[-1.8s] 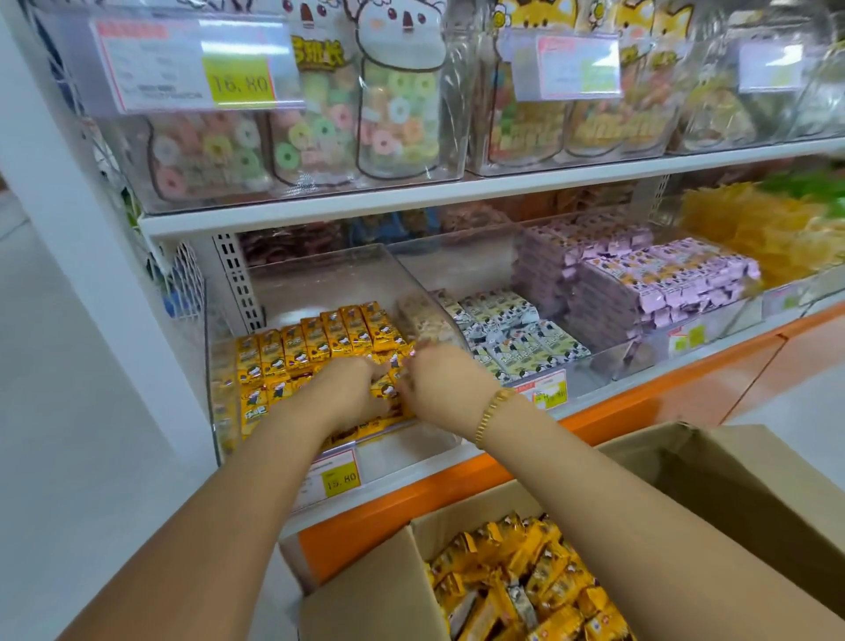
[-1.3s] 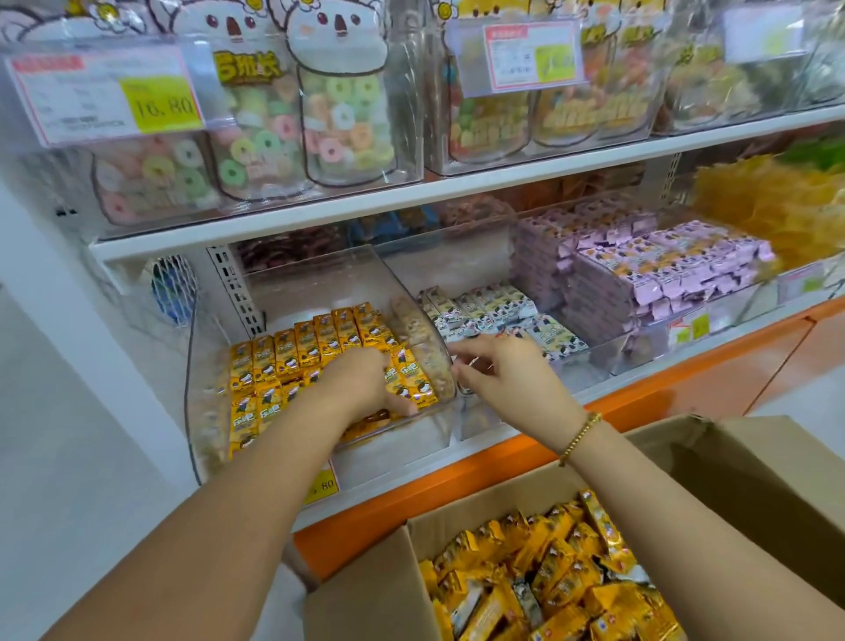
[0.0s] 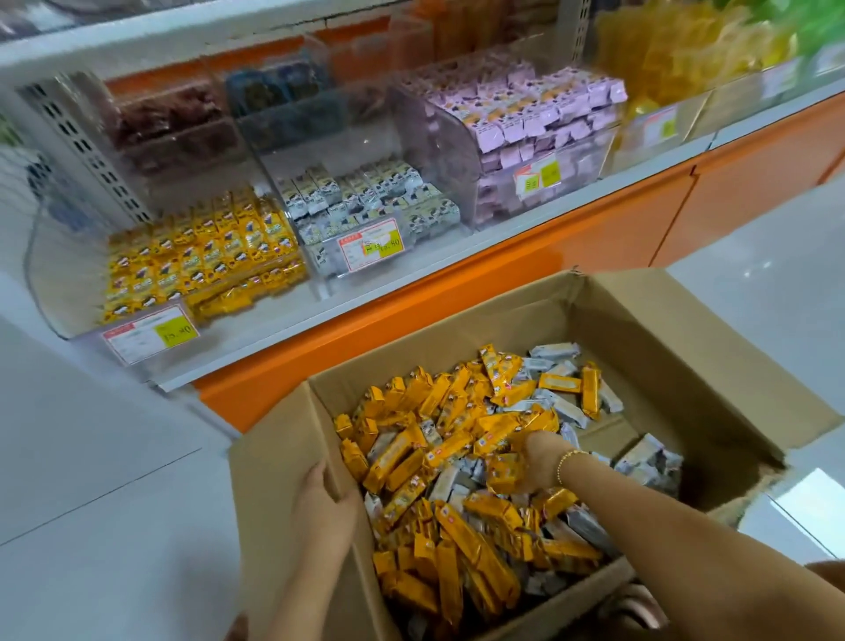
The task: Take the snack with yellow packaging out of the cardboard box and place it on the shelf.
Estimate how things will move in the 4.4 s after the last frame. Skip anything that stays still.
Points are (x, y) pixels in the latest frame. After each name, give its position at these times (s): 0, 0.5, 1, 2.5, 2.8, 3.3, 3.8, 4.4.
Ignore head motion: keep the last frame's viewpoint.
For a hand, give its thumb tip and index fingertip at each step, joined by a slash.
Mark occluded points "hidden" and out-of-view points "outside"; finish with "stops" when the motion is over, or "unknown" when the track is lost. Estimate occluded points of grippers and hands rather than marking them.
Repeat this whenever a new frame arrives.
yellow snack packs (first bunch): (508, 469) (338, 255) (168, 170) (241, 191) (241, 189) (242, 189) (236, 183) (242, 176)
left hand: (355, 486)/(322, 461) (291, 272)/(317, 294) (177, 171)/(187, 168) (257, 212)/(241, 191) (257, 189)/(244, 212) (270, 206)/(239, 203) (202, 239)/(159, 256) (252, 182)/(244, 201)
right hand: (517, 494)/(525, 462) (337, 264)/(340, 226) (224, 207)/(187, 157) (242, 159)/(232, 144) (255, 152)/(247, 143) (250, 158)/(258, 153) (245, 155)/(258, 154) (252, 160)/(253, 152)

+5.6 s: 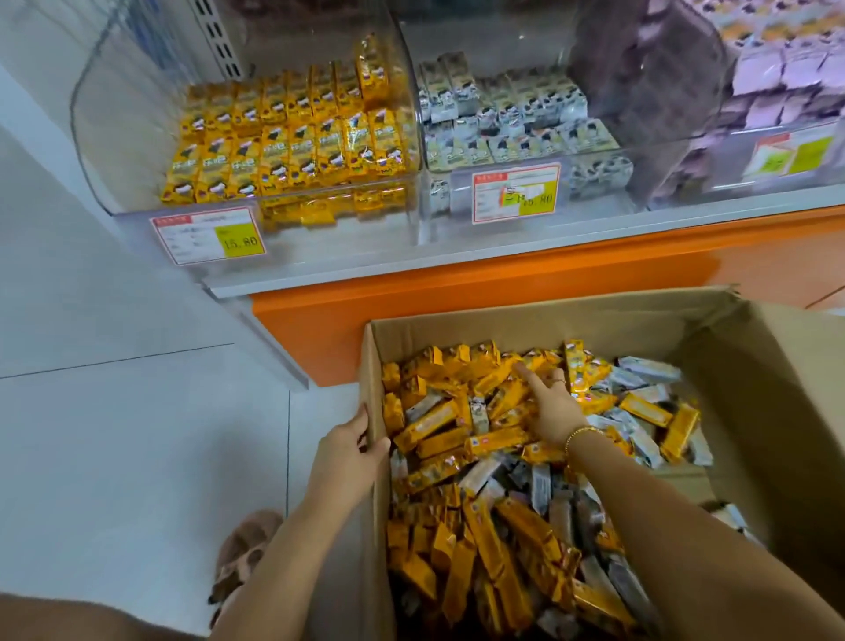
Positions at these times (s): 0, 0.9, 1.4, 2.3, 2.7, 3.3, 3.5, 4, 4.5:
yellow snack packs (second bunch): (518, 379) (450, 314) (334, 114) (330, 57) (330, 65) stops
yellow snack packs (third bunch): hidden hidden hidden hidden hidden (489, 361) (473, 359) (480, 394) (394, 338)
left hand: (385, 437)/(371, 397) (414, 363)/(412, 334) (258, 88)/(277, 75) (218, 208)/(226, 157) (323, 271)/(319, 277) (394, 410)/(380, 352) (397, 407)/(381, 350) (409, 410)/(394, 379) (393, 334)/(405, 313)
right hand: (542, 415)/(519, 360) (472, 374)/(452, 284) (274, 177)/(321, 36) (293, 69)/(363, 15) (299, 150)/(339, 176) (480, 375)/(499, 344) (474, 351)/(493, 351) (496, 400)/(495, 398) (438, 393)/(422, 340)

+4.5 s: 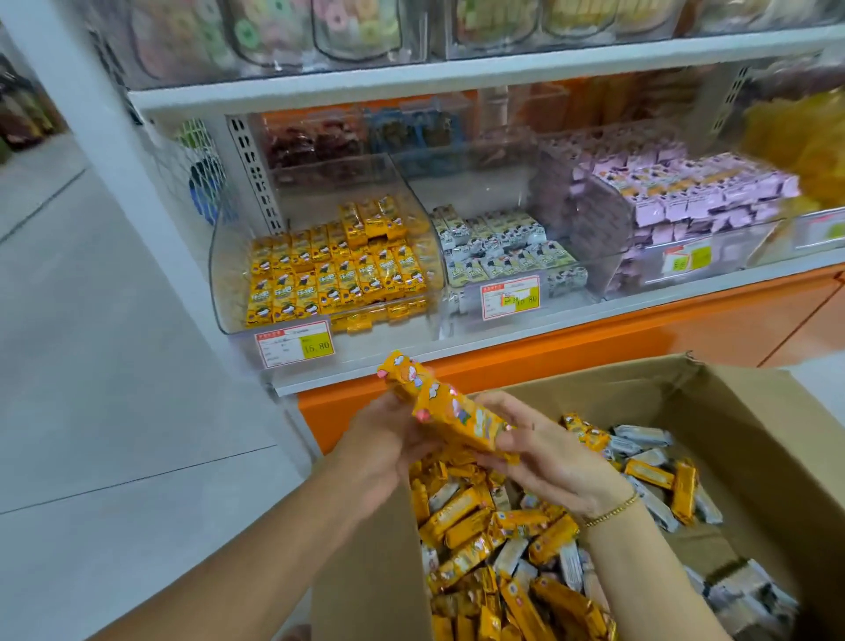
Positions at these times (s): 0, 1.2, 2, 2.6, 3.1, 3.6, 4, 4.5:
yellow snack packs (third bunch): (442, 404) (318, 236) (322, 225) stops
yellow snack packs (fourth bunch): hidden hidden hidden (479, 448) (453, 450) (449, 459) (452, 455) (463, 319)
left hand: (444, 400)/(448, 385) (282, 300)/(282, 286) (304, 320)/(321, 314) (399, 489)/(392, 438) (422, 477)/(397, 445) (425, 485)/(404, 449) (421, 482)/(405, 464) (464, 340)/(470, 330)
right hand: (486, 438)/(462, 406) (309, 262)/(347, 226) (304, 237)/(331, 249) (499, 465)/(513, 441) (460, 439)/(480, 449) (457, 465)/(477, 442) (456, 480)/(470, 470) (475, 365)/(495, 346)

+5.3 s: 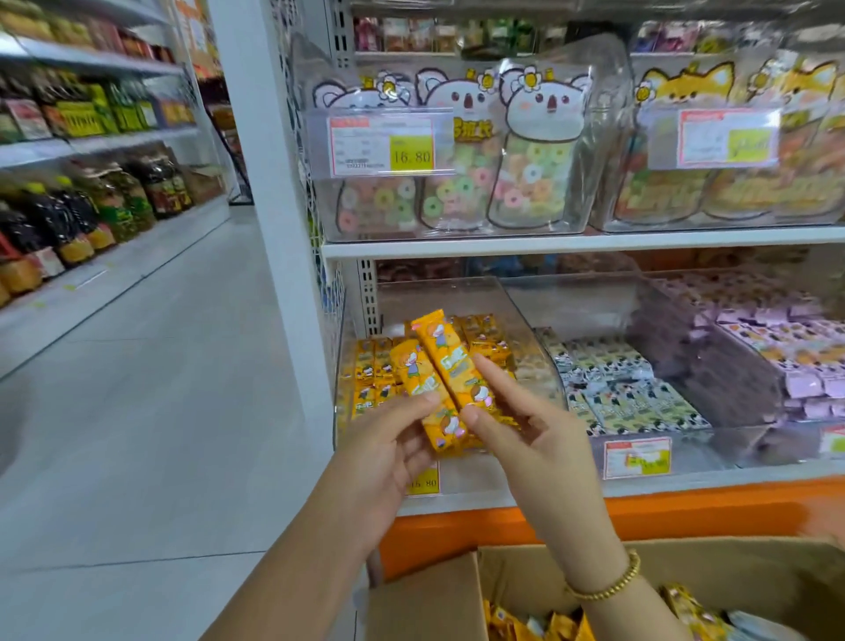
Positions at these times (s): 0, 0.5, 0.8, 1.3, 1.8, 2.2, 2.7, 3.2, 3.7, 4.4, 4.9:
yellow snack packs (fourth bunch): (442, 378) (456, 383) (436, 384) (372, 349) (370, 353) (372, 352) (385, 351) (377, 349) (380, 350) (369, 345) (369, 345)
left hand: (446, 399)/(453, 379) (456, 381)/(461, 369) (415, 394)/(436, 383) (395, 472)/(400, 414) (392, 460)/(404, 411) (392, 455)/(404, 412) (390, 392)/(389, 365) (391, 402)/(372, 372) (392, 388)/(377, 358) (429, 376)/(404, 365) outside/(485, 630)
right hand: (464, 416)/(473, 360) (442, 441)/(477, 363) (426, 419)/(458, 374) (358, 372)/(384, 351) (356, 384)/(379, 335) (383, 373)/(389, 337) (513, 354)/(523, 321) (532, 366)/(519, 314) (530, 368)/(520, 316) (534, 364)/(524, 316) (612, 496)/(616, 495)

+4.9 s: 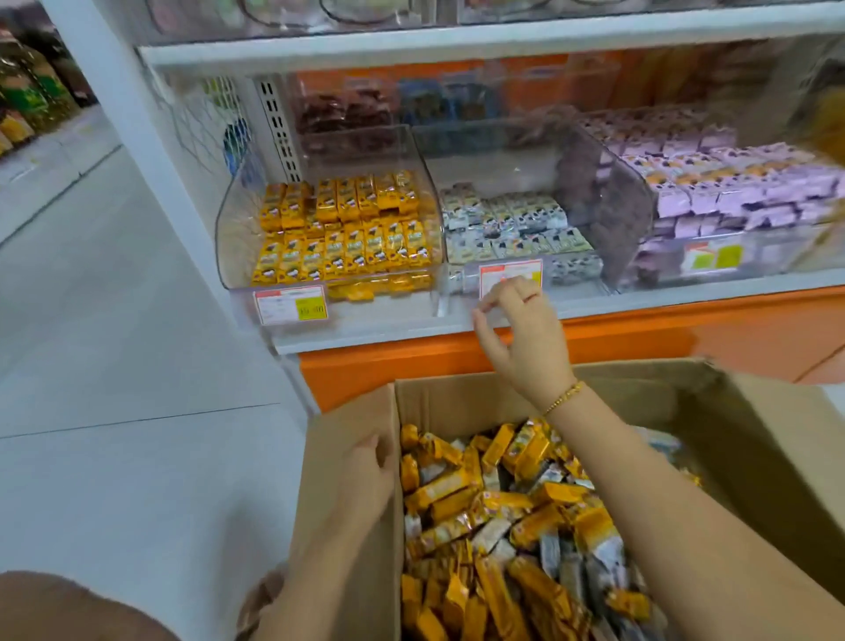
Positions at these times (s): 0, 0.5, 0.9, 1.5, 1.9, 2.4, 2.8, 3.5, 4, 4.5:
yellow snack pack: hidden hidden hidden hidden (427, 531) (455, 413) (395, 314) (306, 211) (312, 235) hidden
yellow snack pack: hidden hidden (459, 465) (438, 503) (432, 501) (482, 387) (440, 279) (437, 189) (440, 194) (427, 231)
left hand: (387, 440)/(390, 433) (397, 451)/(383, 423) (399, 450)/(385, 420) (399, 450)/(384, 422) (399, 452)/(384, 422) (488, 428)/(464, 398) (393, 290)/(396, 284) (321, 206)/(298, 194) (299, 228)/(279, 229) (284, 253)/(282, 255)
right hand: (477, 309)/(485, 310) (501, 511)/(497, 489) (462, 485)/(468, 464) (453, 518)/(461, 505) (441, 521)/(451, 507) (505, 392)/(463, 394) (462, 284)/(422, 303) (457, 201)/(454, 203) (467, 198)/(474, 186) (447, 218)/(453, 205)

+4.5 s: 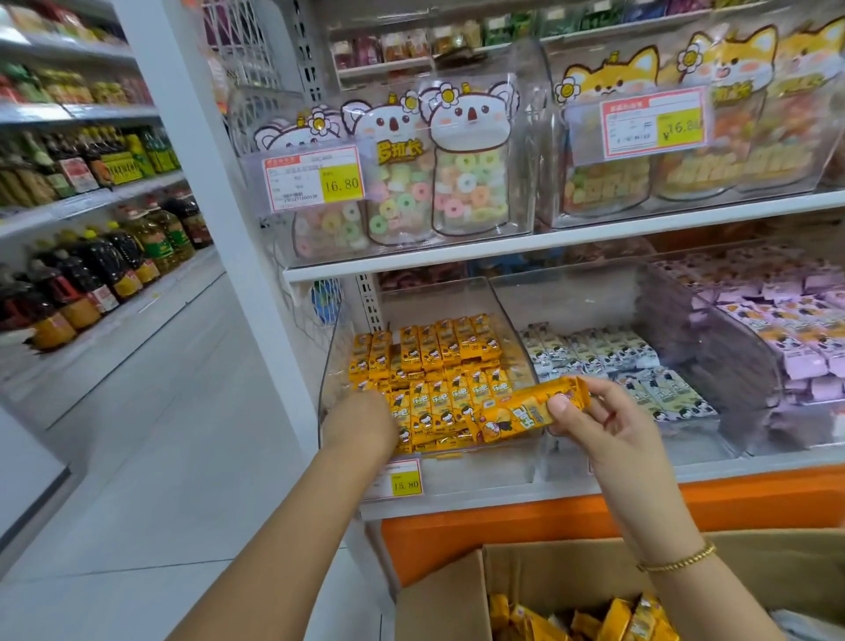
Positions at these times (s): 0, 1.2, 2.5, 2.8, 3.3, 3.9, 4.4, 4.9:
yellow snack pack: (531, 410) (396, 353) (409, 322) (398, 358) (390, 356) (395, 344) (394, 353) (394, 353)
left hand: (376, 415)/(372, 415) (411, 409)/(390, 356) (407, 403)/(399, 382) (403, 400)/(388, 364) (397, 409)/(386, 361) (399, 421)/(385, 418) (480, 558)/(476, 520) outside
right hand: (554, 401)/(555, 380) (384, 327)/(404, 334) (418, 321)/(420, 303) (399, 342)/(411, 345) (390, 367)/(401, 357) (395, 357)/(395, 334) (542, 503)/(565, 507) outside

